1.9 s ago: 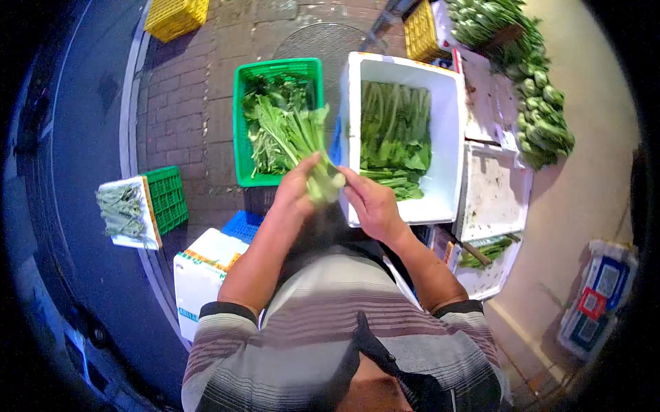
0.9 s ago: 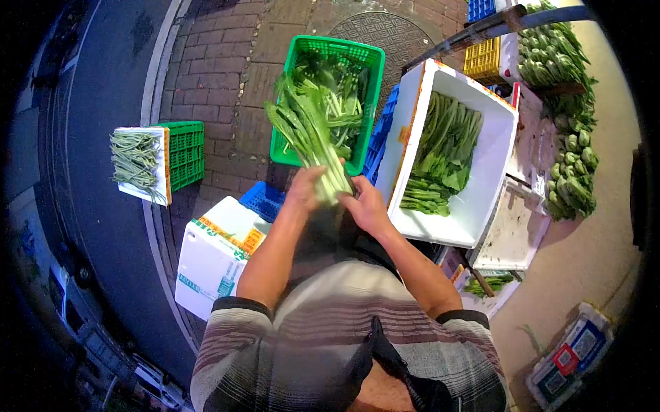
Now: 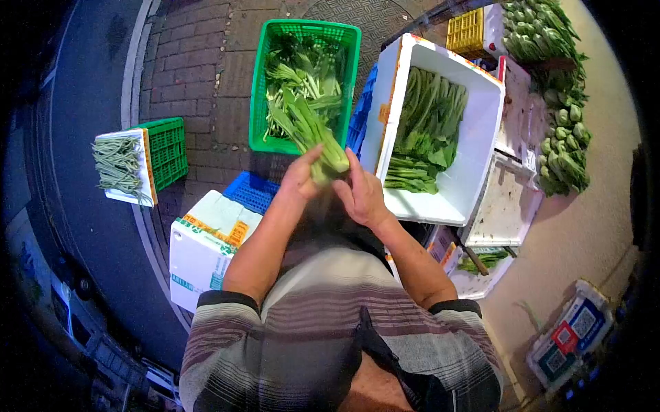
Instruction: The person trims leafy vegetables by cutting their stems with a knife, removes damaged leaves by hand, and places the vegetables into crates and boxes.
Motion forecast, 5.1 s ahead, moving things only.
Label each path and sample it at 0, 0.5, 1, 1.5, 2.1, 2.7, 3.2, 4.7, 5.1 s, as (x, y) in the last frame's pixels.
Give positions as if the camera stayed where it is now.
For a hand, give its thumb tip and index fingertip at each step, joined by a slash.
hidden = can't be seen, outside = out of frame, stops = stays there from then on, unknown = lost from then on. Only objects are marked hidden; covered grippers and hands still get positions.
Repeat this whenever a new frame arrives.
knife with black and red handle: hidden hidden (343, 167) (338, 171) (347, 175) hidden hidden (470, 283) (489, 259)
bunch of leafy greens: (309, 136) (311, 139) (303, 138) (271, 125) (255, 138) (342, 121) (443, 179) (479, 266) (479, 266)
left hand: (320, 144)/(331, 140) (320, 145)/(331, 143) (310, 143)/(320, 140) (295, 148)/(301, 141) (272, 153)/(278, 146) (368, 177)/(371, 167) (437, 237)/(440, 224) (426, 205)/(422, 195) (414, 202)/(410, 192)
right hand: (336, 184)/(351, 150) (341, 178)/(350, 146) (342, 167)/(340, 144) (323, 150)/(327, 155) (333, 139)/(332, 154) (374, 186)/(377, 177) (432, 235)/(437, 226) (484, 275)/(478, 276) (500, 252)/(499, 255)

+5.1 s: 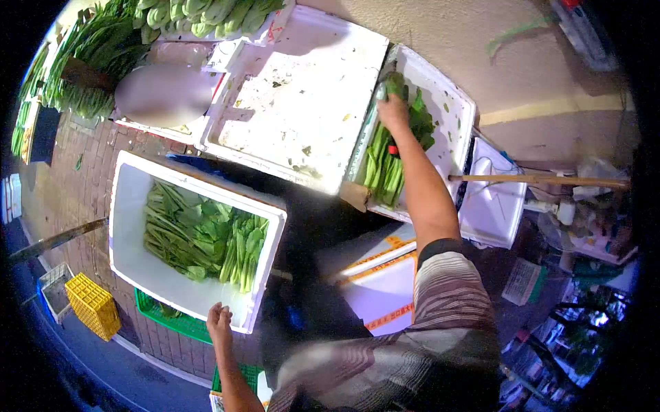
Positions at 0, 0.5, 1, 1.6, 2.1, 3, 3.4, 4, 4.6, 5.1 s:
knife with black and red handle: (389, 123) (394, 83) (408, 88) (390, 109) (389, 120) (334, 311) (319, 321) (315, 322) (313, 318) (276, 303)
bunch of leafy greens: (243, 252) (243, 252) (243, 252) (243, 252) (243, 252) (243, 252) (243, 252) (251, 241) (245, 248) (237, 259)
left hand: (226, 310)/(221, 304) (228, 314)/(225, 311) (227, 312)/(224, 307) (226, 314)/(223, 309) (226, 309)/(223, 304) (229, 268)/(225, 266) (227, 269)/(226, 266) (252, 273)/(243, 271) (246, 268)/(248, 270) (242, 281)/(246, 278)
right hand: (377, 100)/(386, 99) (382, 66)/(394, 72) (397, 70)/(407, 76) (379, 89)/(389, 95) (383, 90)/(390, 94) (326, 291)/(319, 298) (308, 305)/(305, 308) (302, 305)/(299, 307) (300, 303)/(297, 304) (255, 290)/(264, 282)

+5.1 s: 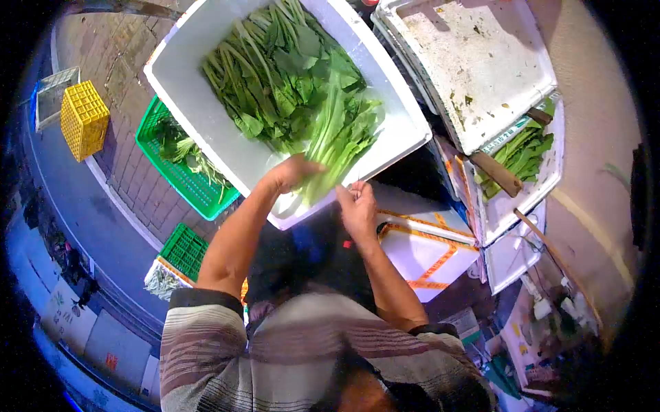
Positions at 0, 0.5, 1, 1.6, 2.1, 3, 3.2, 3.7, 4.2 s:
knife with black and red handle: (353, 216) (334, 233) (324, 225) (319, 226) (317, 224) (456, 304) (500, 295) (482, 224) (497, 225)
bunch of leafy greens: (337, 142) (301, 157) (288, 168) (276, 172) (275, 167) (530, 170) (569, 224) (522, 180) (519, 166)
left hand: (325, 169)/(325, 167) (297, 197)/(305, 184) (284, 197)/(297, 194) (274, 185)/(291, 183) (282, 174)/(297, 174) (470, 286)/(477, 258) (531, 272)/(532, 252) (504, 209)/(504, 191) (434, 217)/(430, 208)
right hand: (340, 189)/(351, 185) (321, 209)/(325, 204) (313, 208)/(317, 206) (309, 207)/(310, 208) (288, 197)/(303, 178) (447, 305)/(470, 261) (506, 288)/(518, 265) (496, 208)/(500, 203) (512, 206)/(510, 206)

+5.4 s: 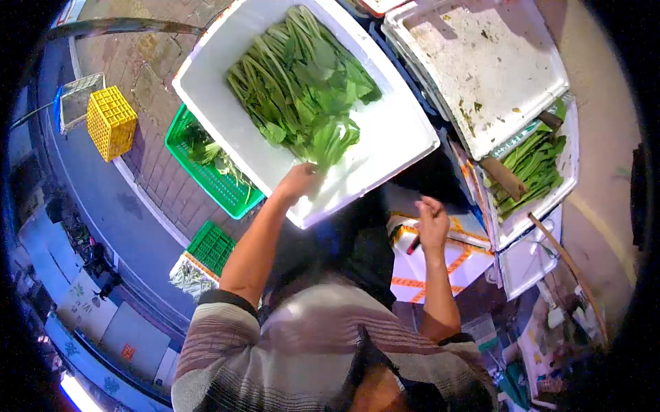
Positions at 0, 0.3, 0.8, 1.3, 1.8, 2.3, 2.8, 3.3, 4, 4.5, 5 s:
knife with black and red handle: (421, 230) (359, 152) (356, 151) (313, 176) (236, 225) (342, 251) (479, 209) (410, 236) (322, 52) (333, 68) (333, 71)
single leafy stalk: (328, 149) (268, 152) (189, 172) (156, 175) (134, 197) (334, 180) (540, 181) (538, 167) hidden hidden hidden
loose green leaf: hidden (340, 131) (347, 112) (308, 128) (160, 199) hidden hidden hidden hidden hidden hidden
left hand: (324, 180)/(323, 178) (284, 179)/(287, 175) (207, 190)/(223, 177) (195, 190)/(205, 182) (178, 194)/(185, 184) (273, 175)/(281, 169) (300, 166)/(300, 161) (279, 129)/(284, 130) (260, 91)/(249, 97) (259, 90)/(248, 104) (264, 84)/(255, 103)
right hand: (423, 204)/(423, 198) (354, 121)/(354, 123) (348, 138)/(354, 135) (304, 147)/(308, 151) (217, 210)/(222, 201) (349, 222)/(346, 213) (499, 187)/(496, 186) (409, 201)/(408, 199) (305, 52)/(332, 40) (305, 54)/(328, 45) (306, 53)/(327, 38)

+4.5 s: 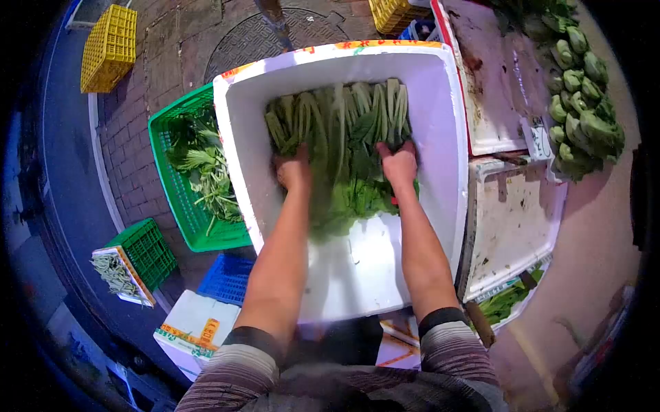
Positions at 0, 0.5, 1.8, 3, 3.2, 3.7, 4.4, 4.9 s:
knife with black and red handle: (396, 175) (393, 177) (396, 175) (402, 218) (407, 215) (386, 195) (360, 170) (357, 168)
large bundle of thick-stemmed greens: (343, 152) (344, 155) (345, 154) (345, 204) (341, 201) (305, 213) (313, 194) (295, 201)
left hand: (303, 147)/(277, 152) (312, 144)/(285, 155) (318, 146)/(306, 143) (342, 221)/(335, 212) (352, 232)/(335, 217) (349, 260)/(332, 241) (354, 236)/(352, 230) (339, 258)/(327, 245)
right hand: (379, 144)/(402, 145) (379, 142)/(405, 136) (379, 141)/(398, 132) (376, 188)/(372, 189) (381, 187)/(374, 183) (360, 196)/(353, 189) (335, 171)/(334, 158) (336, 159)/(328, 144)

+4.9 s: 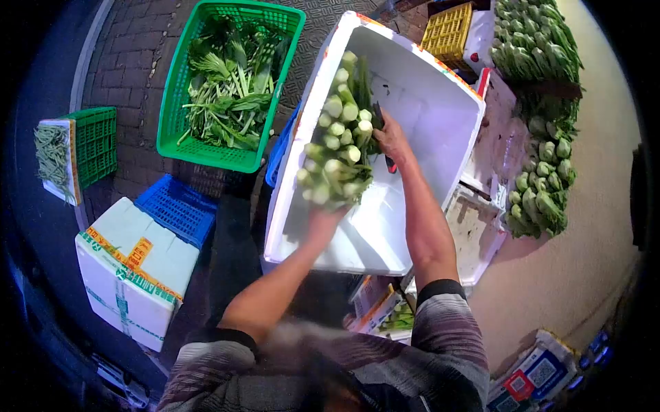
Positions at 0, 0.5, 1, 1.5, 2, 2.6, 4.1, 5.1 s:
knife with black and red handle: (385, 142) (392, 215) (375, 181) (490, 311) (401, 321) (219, 266) (368, 176) (415, 137)
thick-stemmed leafy stalk: hidden (366, 132) (368, 134) (429, 277) (238, 254) (114, 210) (198, 197) (215, 179)
thick-stemmed leafy stalk: hidden hidden hidden hidden hidden hidden (355, 162) (390, 124)
left hand: (350, 205)/(334, 191) (325, 231)/(319, 226) (306, 216)/(302, 211) (466, 301)/(490, 269) (328, 306)/(393, 252) (172, 252)/(209, 210) (250, 221)/(241, 202) (272, 194)/(270, 168)
right hand: (373, 128)/(372, 114) (391, 188)/(389, 184) (369, 180)/(375, 164) (484, 296)/(493, 277) (378, 339)/(424, 272) (197, 281)/(185, 214) (359, 154)/(371, 146) (397, 120)/(409, 111)

